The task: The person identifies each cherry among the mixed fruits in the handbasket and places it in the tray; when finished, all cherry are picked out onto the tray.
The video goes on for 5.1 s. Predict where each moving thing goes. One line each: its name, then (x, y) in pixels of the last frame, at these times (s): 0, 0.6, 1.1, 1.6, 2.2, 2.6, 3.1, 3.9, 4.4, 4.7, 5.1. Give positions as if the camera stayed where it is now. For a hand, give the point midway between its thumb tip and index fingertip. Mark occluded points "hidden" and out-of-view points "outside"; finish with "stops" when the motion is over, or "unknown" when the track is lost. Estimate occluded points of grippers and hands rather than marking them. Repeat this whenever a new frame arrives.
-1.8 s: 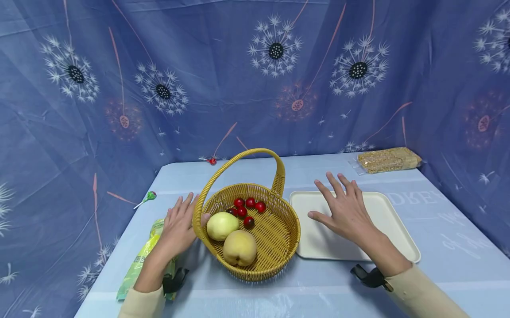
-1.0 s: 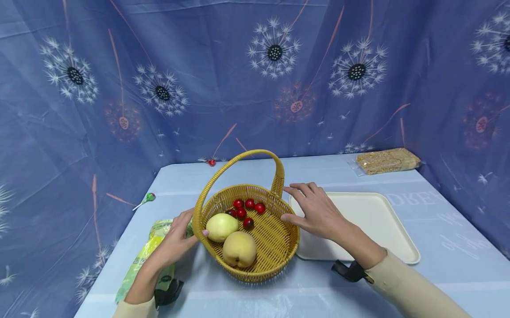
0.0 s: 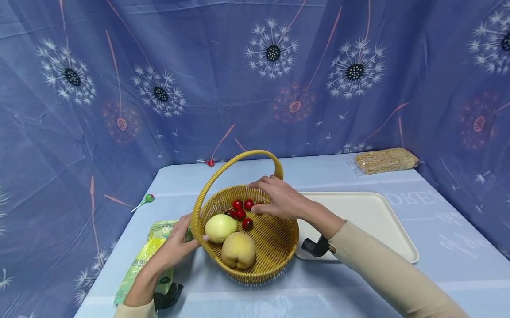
dark red cherry: (247, 224) (247, 224) (247, 224) (247, 224) (246, 224) (246, 225) (244, 222) (242, 208) (262, 203) (281, 201) (297, 204)
right hand: (249, 199) (238, 196) (232, 198) (233, 212) (242, 225) (244, 229) (243, 227) (242, 213) (259, 207) (279, 205) (296, 209)

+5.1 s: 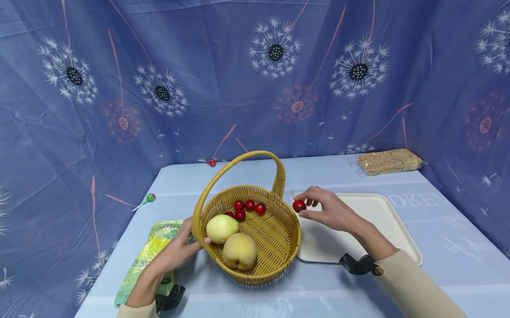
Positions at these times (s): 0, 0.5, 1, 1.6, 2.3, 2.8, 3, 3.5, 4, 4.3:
dark red cherry: (299, 206) (307, 216) (309, 219) stops
right hand: (298, 210) (307, 219) (308, 224) (308, 219) (282, 209) (258, 200) (251, 198) (246, 206) (248, 213) (248, 216)

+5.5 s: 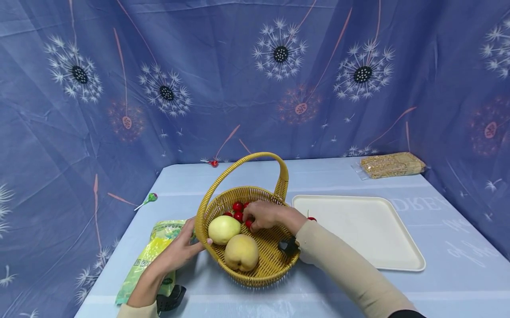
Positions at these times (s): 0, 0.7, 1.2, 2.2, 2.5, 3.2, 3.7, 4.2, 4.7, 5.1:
red cherry: (249, 223) (250, 209) (266, 202) (324, 208) (326, 213) (325, 218) stops
right hand: (247, 228) (247, 213) (262, 207) (322, 210) (327, 214) (324, 221) (324, 219) (313, 211) (287, 208) (264, 207)

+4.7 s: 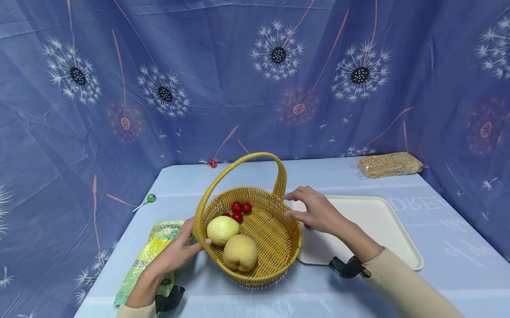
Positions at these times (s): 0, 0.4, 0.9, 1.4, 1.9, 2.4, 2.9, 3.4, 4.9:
red cherry: (246, 208) (246, 208) (246, 208) (246, 208) (246, 208) (247, 209) (247, 215) (249, 218) (276, 196)
right hand: (285, 208) (262, 207) (242, 201) (240, 202) (241, 209) (242, 214) (245, 219) (245, 222) (274, 199)

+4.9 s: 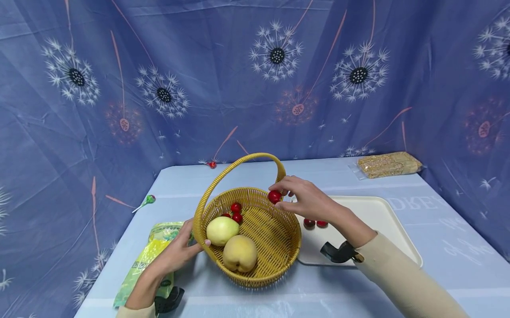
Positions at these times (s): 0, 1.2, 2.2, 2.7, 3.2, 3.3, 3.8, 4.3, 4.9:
red cherry: (275, 196) (331, 209) (329, 214) stops
right hand: (273, 199) (333, 212) (331, 216) (326, 207) (303, 204) (297, 203) (265, 204) (241, 209) (234, 212)

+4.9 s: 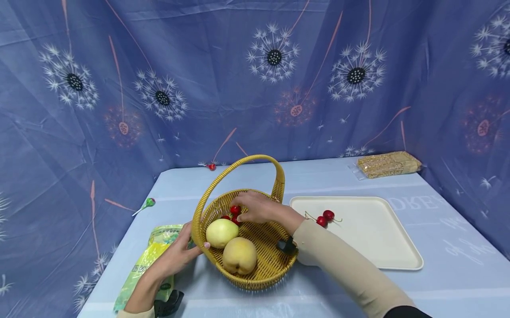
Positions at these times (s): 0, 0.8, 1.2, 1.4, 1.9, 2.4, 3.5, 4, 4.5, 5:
red cherry: (236, 220) (238, 221) (244, 227) (244, 228) (241, 220) (245, 211) (310, 220) (322, 231) stops
right hand: (233, 214) (236, 226) (240, 230) (241, 231) (238, 224) (241, 215) (309, 224) (322, 235) (321, 237) (314, 230)

